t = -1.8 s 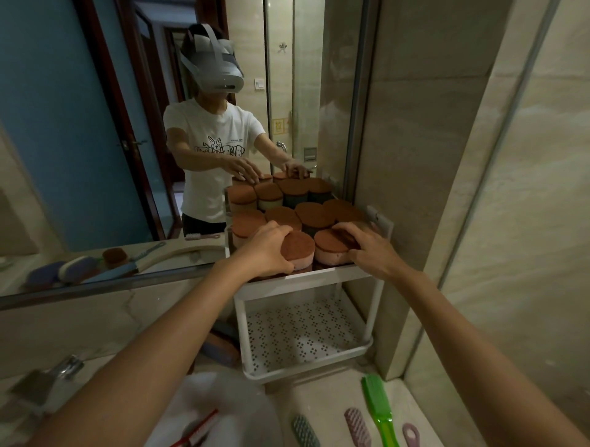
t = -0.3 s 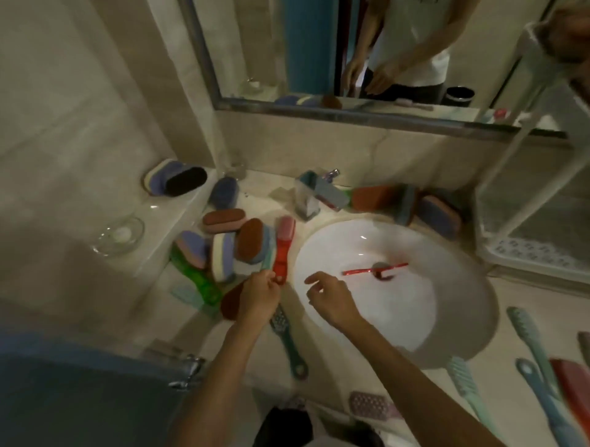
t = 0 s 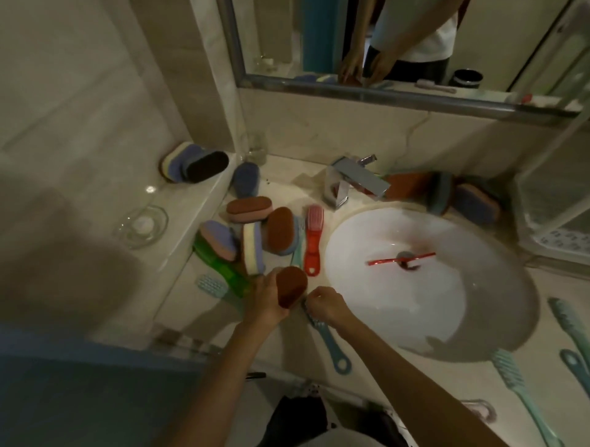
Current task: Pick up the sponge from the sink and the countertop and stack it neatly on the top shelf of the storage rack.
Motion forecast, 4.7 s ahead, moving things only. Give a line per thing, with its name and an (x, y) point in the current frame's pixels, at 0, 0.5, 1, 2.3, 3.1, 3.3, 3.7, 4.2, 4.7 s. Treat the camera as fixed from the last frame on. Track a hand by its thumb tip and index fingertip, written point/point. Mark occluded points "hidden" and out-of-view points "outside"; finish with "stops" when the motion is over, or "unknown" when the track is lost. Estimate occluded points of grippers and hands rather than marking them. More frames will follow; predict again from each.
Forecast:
pink sponge with brown top: (290, 286) (302, 264) (278, 271) outside outside outside outside outside hidden
yellow sponge with brown top: (253, 247) (253, 247) (257, 242) outside outside outside outside outside outside
left hand: (297, 308)/(279, 269) (275, 258)/(267, 248) (249, 248)/(251, 254) outside outside outside outside outside outside
right hand: (309, 297)/(308, 301) (302, 261)/(315, 254) (275, 258)/(288, 242) outside outside outside outside outside outside

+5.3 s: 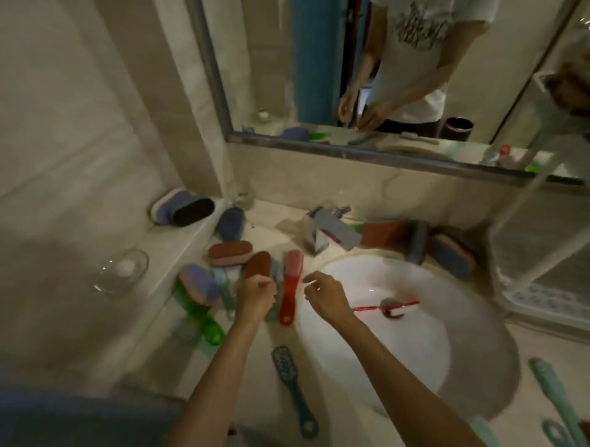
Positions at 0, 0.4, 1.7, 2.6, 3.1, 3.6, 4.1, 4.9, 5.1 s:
pink sponge with brown and purple faces: (198, 284) (192, 279) (412, 177) outside outside outside outside outside outside
blue sponge with brown top: (259, 266) (253, 269) (451, 146) outside outside outside outside stops
left hand: (275, 283)/(277, 287) (203, 283)/(167, 281) (428, 142)/(394, 161) outside outside outside outside outside outside
right hand: (309, 285)/(302, 282) (253, 278)/(265, 278) (428, 171)/(464, 164) outside outside outside outside outside outside

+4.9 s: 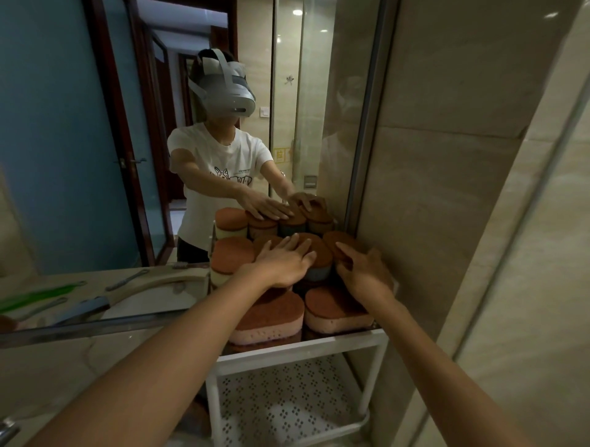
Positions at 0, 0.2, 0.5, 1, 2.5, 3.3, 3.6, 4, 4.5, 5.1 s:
pink sponge with brown top and dark base: outside outside outside outside outside outside outside (49, 356) (286, 292) (340, 282)
blue sponge with brown top: outside outside outside outside outside outside outside outside (218, 313) (275, 287)
left hand: (312, 253)/(308, 237) (312, 253)/(308, 236) (310, 244)/(302, 232) (73, 369)/(89, 341) outside outside outside outside (217, 328)/(221, 279) (265, 301)/(275, 256)
right hand: (337, 258)/(340, 235) (336, 261)/(337, 236) (338, 257)/(339, 234) (129, 371)/(121, 358) outside outside outside (27, 365)/(50, 339) (268, 296)/(264, 283) (330, 297)/(331, 255)

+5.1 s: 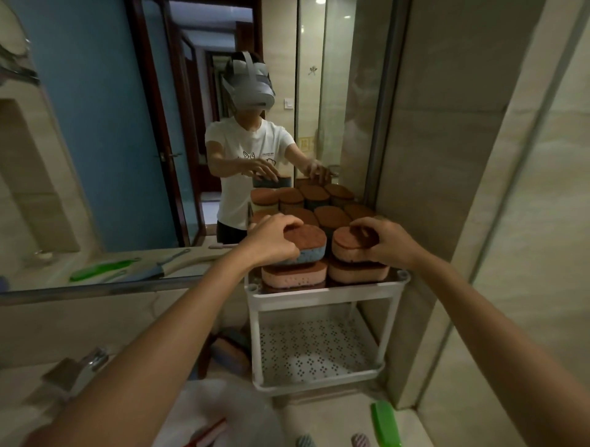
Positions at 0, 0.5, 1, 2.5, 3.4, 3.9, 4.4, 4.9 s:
pink sponge with brown top and dark base: (357, 243) (350, 247) (347, 248) hidden hidden hidden (372, 246) (372, 246)
yellow sponge with brown and purple faces: outside outside outside outside outside outside (93, 260) (252, 195)
blue sponge with brown and dark faces: outside outside outside outside outside outside (134, 273) (294, 200)
left hand: (296, 252)/(303, 220) (297, 251)/(303, 223) (302, 261)/(314, 230) outside outside outside (60, 252)/(81, 254) (241, 183)/(243, 183)
right hand: (348, 252)/(350, 220) (353, 255)/(344, 224) (351, 258)/(349, 234) outside outside outside (118, 283)/(144, 265) (291, 208)/(306, 190)

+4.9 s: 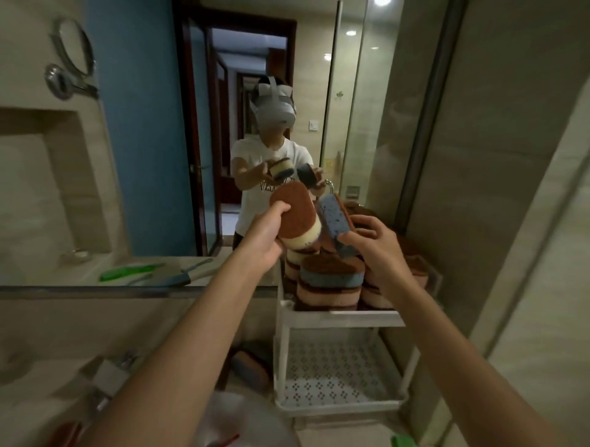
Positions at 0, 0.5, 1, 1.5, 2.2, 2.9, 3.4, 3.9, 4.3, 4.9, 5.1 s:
yellow sponge with brown and purple faces: (296, 216) (305, 229) (305, 232) stops
blue sponge with brown and dark faces: (337, 224) (342, 220) (339, 225) (338, 226) (336, 228) (338, 236) stops
blue sponge with brown top and dark base: (219, 367) (219, 367) (219, 367) (219, 367) (219, 367) (219, 367) (219, 367) (219, 360) (203, 350) (188, 296) (181, 245)
pink sponge with brown and purple faces: (250, 371) (250, 371) (250, 371) (250, 371) (250, 371) (250, 371) (250, 371) (244, 369) (242, 364) (229, 303) (237, 256)
left hand: (289, 205)/(288, 205) (301, 220)/(300, 219) (299, 219)/(295, 221) (299, 221)/(297, 225) (301, 223)/(299, 226) (207, 289)/(215, 289) (209, 385)/(194, 380) (222, 373)/(205, 365) (207, 364)/(193, 364) (187, 304)/(197, 299) (187, 253)/(197, 250)
right hand: (336, 232)/(348, 215) (337, 224)/(352, 208) (334, 229)/(347, 213) (327, 232)/(334, 215) (327, 239)/(329, 223) (247, 321)/(240, 310) (241, 392)/(246, 366) (252, 382)/(257, 362) (232, 389)/(247, 360) (211, 330)/(235, 320) (213, 285)/(239, 274)

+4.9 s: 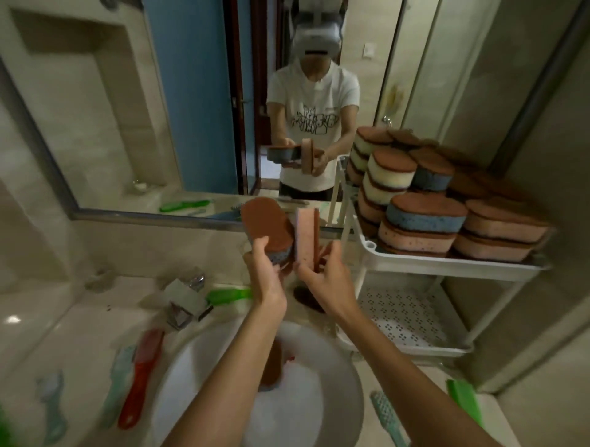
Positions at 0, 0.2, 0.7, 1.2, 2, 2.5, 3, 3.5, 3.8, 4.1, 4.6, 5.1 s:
blue sponge with brown top and dark base: (268, 228) (276, 167) (397, 106) (437, 117) (439, 120) (527, 104) (525, 158) (513, 164) (525, 166) (525, 166) hidden hidden
pink sponge with brown and purple faces: (307, 239) (328, 187) (461, 124) (482, 152) (468, 155) (482, 172) (482, 172) (482, 172) (482, 172) hidden hidden hidden
brown-topped oval sponge: (272, 363) (272, 363) (272, 363) (272, 363) (272, 363) (272, 363) (272, 363) (272, 363) (272, 363) (272, 363) (272, 363) (254, 367)
left hand: (267, 235)/(274, 232) (279, 178)/(290, 176) (410, 112)/(390, 121) (431, 114)/(423, 127) (429, 121)/(422, 128) (511, 131)/(507, 131) (475, 171)/(460, 156) (474, 172)/(456, 158) (480, 158)/(461, 150) (443, 110)/(441, 112) (248, 350)/(251, 343) (235, 390)/(236, 394)
right hand: (292, 263)/(315, 255) (306, 215)/(332, 207) (451, 131)/(476, 139) (475, 143)/(493, 143) (455, 166)/(453, 170) (497, 140)/(519, 122) (506, 168)/(505, 149) (487, 181)/(488, 163) (501, 166)/(499, 154) (457, 156)/(444, 146) (279, 357)/(271, 355) (263, 403)/(274, 366)

